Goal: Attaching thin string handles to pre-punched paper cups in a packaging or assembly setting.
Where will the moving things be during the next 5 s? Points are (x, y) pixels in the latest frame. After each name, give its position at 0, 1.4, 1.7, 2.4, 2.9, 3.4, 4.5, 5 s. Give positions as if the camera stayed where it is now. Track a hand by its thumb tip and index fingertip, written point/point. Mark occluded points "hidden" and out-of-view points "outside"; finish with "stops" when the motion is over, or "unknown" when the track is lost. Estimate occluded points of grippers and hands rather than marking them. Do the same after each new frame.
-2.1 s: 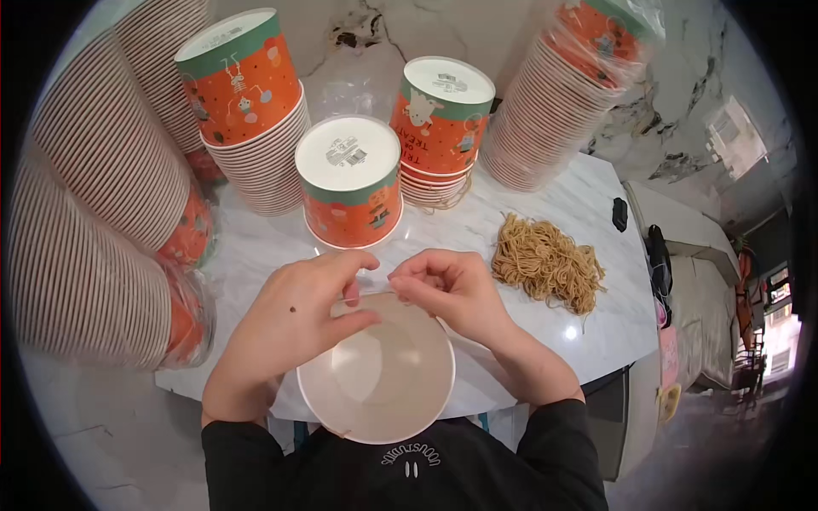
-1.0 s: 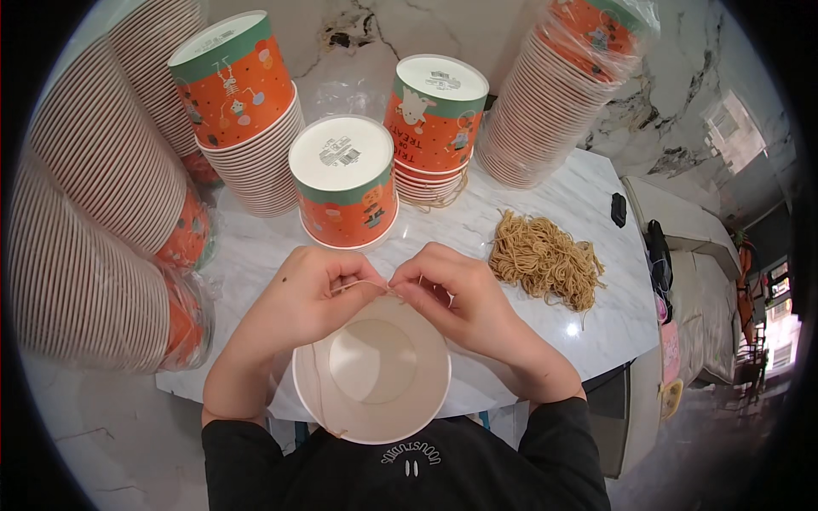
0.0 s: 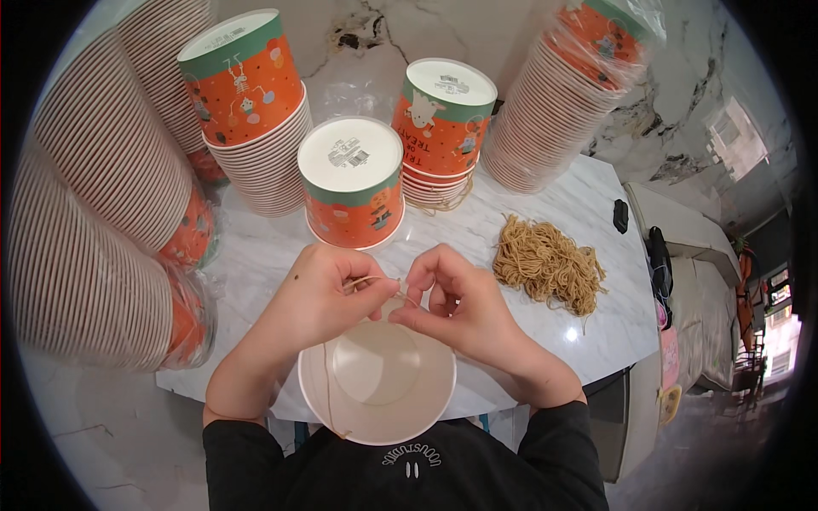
orange and green paper cup: (377, 370) (373, 394) (416, 376) (398, 382) (399, 363) (399, 360) stops
thin tan string: (326, 358) (313, 372) (351, 371) (358, 364) (363, 358) (364, 355) (362, 351) (358, 351)
left hand: (392, 288)/(384, 300) (396, 310)/(403, 325) (407, 283)/(418, 291) (412, 293)/(415, 303) (393, 276)/(386, 267) (390, 273)/(383, 266) (394, 275)/(387, 268) (394, 282)/(387, 283)
right hand: (401, 316)/(412, 290) (410, 315)/(400, 320) (429, 288)/(414, 281) (431, 322)/(419, 315) (410, 283)/(406, 269) (410, 269)/(413, 261) (406, 276)/(408, 273) (398, 295)/(409, 277)

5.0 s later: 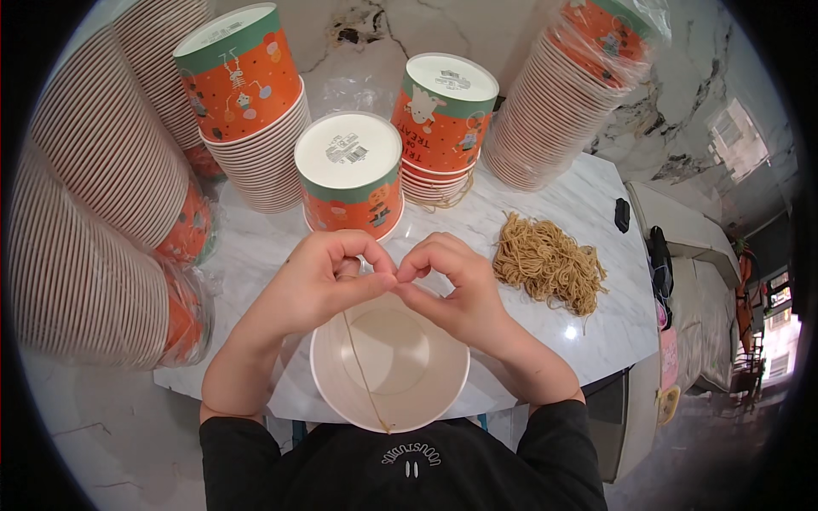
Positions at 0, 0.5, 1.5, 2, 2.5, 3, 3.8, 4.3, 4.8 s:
orange and green paper cup: (390, 358) (392, 363) (392, 364) (382, 368) (382, 368) (381, 370) (385, 366) (387, 371) (401, 335)
left hand: (391, 281)/(384, 282) (379, 282)/(371, 284) (384, 293)/(375, 285) (372, 296)/(374, 280) (370, 289)/(377, 283) (374, 291)/(376, 270) (374, 300)/(363, 271) (384, 297)/(373, 282) (383, 402)/(371, 398)
right hand: (395, 294)/(407, 276) (395, 293)/(404, 277) (402, 294)/(406, 287) (405, 303)/(405, 297) (398, 304)/(402, 290) (390, 311)/(400, 300) (397, 303)/(402, 284) (397, 306)/(399, 293) (450, 289)/(433, 259)

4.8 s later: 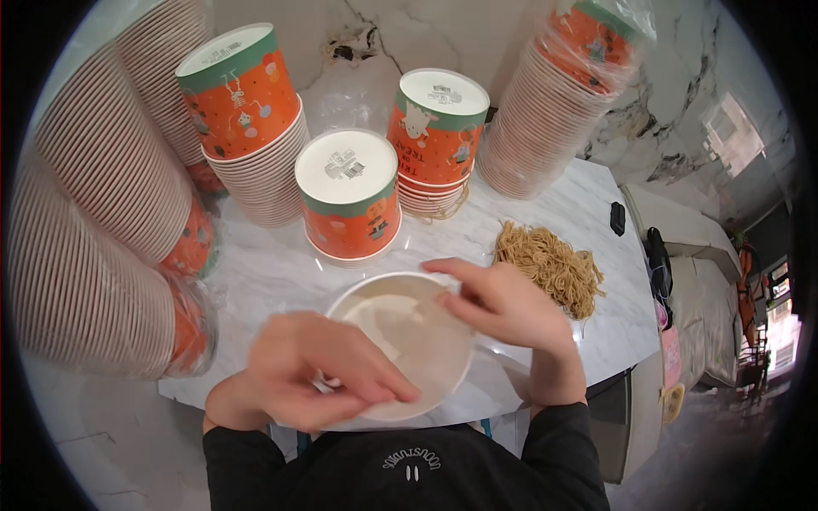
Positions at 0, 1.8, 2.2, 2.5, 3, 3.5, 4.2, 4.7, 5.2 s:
orange and green paper cup: (401, 340) (445, 123) stops
orange and green paper cup: (349, 193) (346, 211) (336, 225) (346, 217) (409, 317) (416, 309) (378, 313) stops
short stack of paper cups: (353, 258) (350, 299) (347, 308) (353, 274) (370, 195) stops
thin tan string: hidden hidden hidden hidden hidden hidden (411, 358) (438, 343) (434, 310)
left hand: (385, 401)/(373, 397) (332, 214)/(323, 208) (332, 234)/(323, 229) (318, 251)/(310, 239) (286, 301)/(308, 289) (346, 322)/(371, 318) (326, 342)/(327, 297) (394, 349)/(409, 336) (408, 302)/(397, 326)
right hand: (449, 298)/(433, 269) (363, 297)/(421, 189) (355, 305)/(408, 202) (355, 299)/(397, 202) (448, 260)/(447, 242) (502, 241)/(505, 239) (445, 367)/(431, 355) (462, 358)/(454, 313) (434, 321)/(423, 302)

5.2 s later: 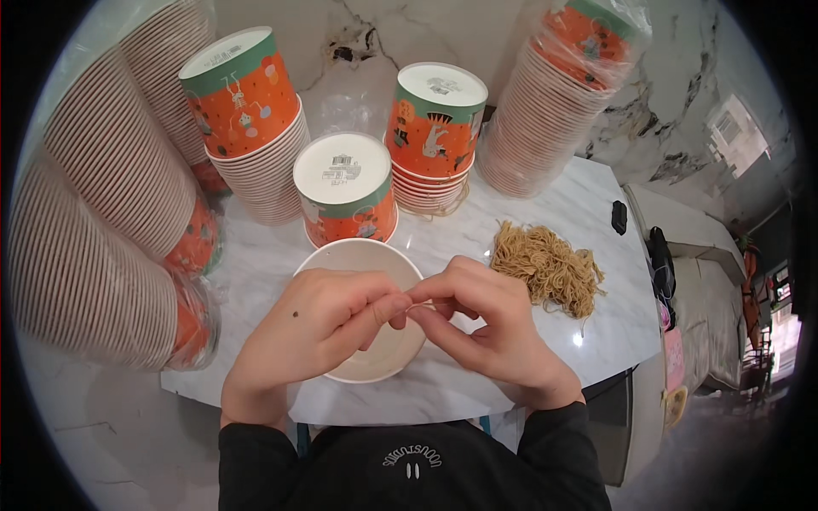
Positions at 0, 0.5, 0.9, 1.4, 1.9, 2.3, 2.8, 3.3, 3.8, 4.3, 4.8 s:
orange and green paper cup: (359, 307) (359, 307) (358, 293) (415, 289) (419, 289) (403, 273) (391, 268) (363, 262) (405, 333) (423, 360) (426, 363)
thin tan string: (423, 304) (428, 297) (483, 269) (431, 272) (430, 293) (424, 292) (417, 292) (411, 292) (422, 305) (421, 289) (420, 274)
left hand: (397, 296)/(387, 321) (419, 306)/(414, 318) (429, 344)/(404, 331) (390, 330)/(405, 261) (401, 340)/(410, 240) (418, 336)/(424, 245) (403, 292)/(418, 244) (394, 284)/(398, 261) (400, 295)/(408, 281) (418, 317)/(417, 266) (424, 305)/(426, 289)
right hand: (423, 316)/(412, 296) (443, 301)/(436, 289) (475, 271)/(470, 259) (447, 279)/(439, 265) (441, 305)/(445, 285) (444, 303)/(446, 282) (438, 296)/(438, 276) (422, 296)/(422, 261) (416, 315)/(414, 295) (431, 305)/(422, 299) (429, 284)/(424, 274)

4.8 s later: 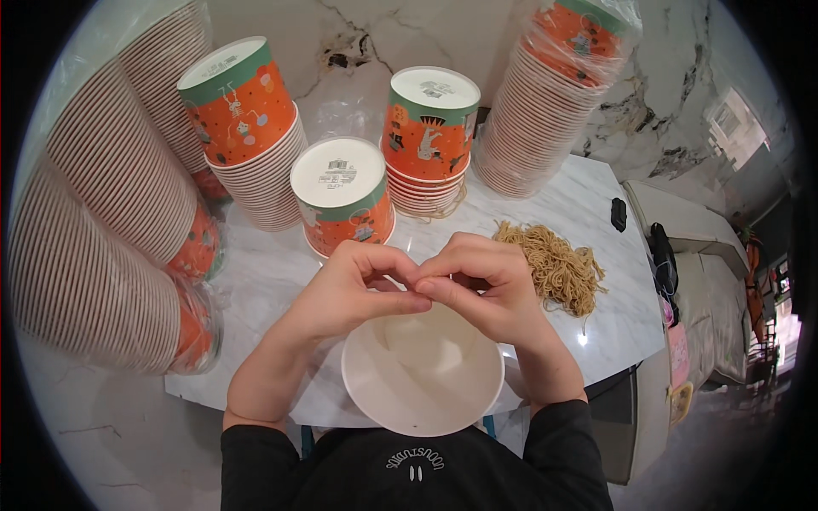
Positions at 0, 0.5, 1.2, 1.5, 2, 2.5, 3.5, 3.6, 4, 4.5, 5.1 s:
orange and green paper cup: (422, 362) (409, 350) (407, 359) (402, 359) (406, 348) (405, 346) (419, 348) (419, 345) (415, 327) stops
thin tan string: (416, 274) (415, 260) (413, 278) (410, 271) (401, 270) (404, 280) (411, 301) (411, 299) (413, 295) stops
left hand: (421, 305)/(423, 289) (415, 282)/(407, 276) (405, 286)/(406, 287) (411, 284)/(410, 277) (402, 270)/(421, 250) (399, 271)/(406, 258) (402, 281)/(407, 290) (402, 280)/(408, 288) (405, 286)/(409, 280) (410, 288)/(411, 284) (407, 279)/(413, 281)
right hand: (425, 284)/(419, 274) (471, 289)/(466, 276) (428, 271)/(423, 262) (421, 262)/(415, 250) (414, 273)/(409, 260) (417, 273)/(415, 266) (420, 298)/(423, 286) (422, 297)/(425, 281) (426, 301)/(422, 280) (426, 290)/(429, 276) (426, 290)/(430, 279)

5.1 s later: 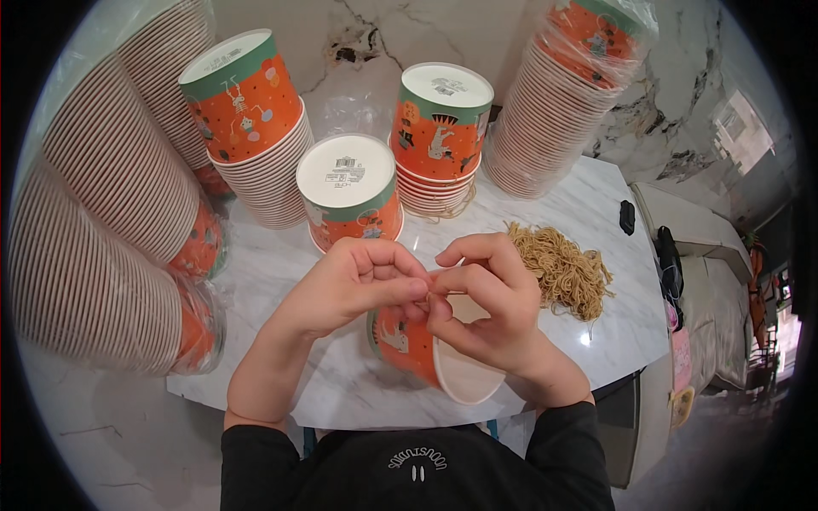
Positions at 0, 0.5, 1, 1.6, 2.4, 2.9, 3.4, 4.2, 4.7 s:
orange and green paper cup: (427, 340) (425, 329) (425, 326) (425, 337) (422, 328) (412, 317) (428, 334) (426, 353) (425, 353)
thin tan string: (428, 298) (416, 288) (412, 292) (412, 297) (413, 294) (433, 286) (443, 298) (470, 312) (476, 314)
left hand: (418, 285)/(424, 286) (404, 277)/(406, 278) (395, 274)/(395, 273) (399, 291)/(402, 273) (395, 298)/(393, 282) (403, 302)/(404, 285) (432, 314)/(431, 285) (439, 320)/(439, 306) (438, 326)/(442, 308)
right hand: (437, 296)/(442, 285) (427, 305)/(430, 283) (429, 307)/(431, 297) (427, 305)/(426, 291) (429, 315)/(438, 306) (433, 300)/(438, 270) (459, 296)/(449, 296) (469, 320)/(457, 298) (485, 320)/(478, 303)

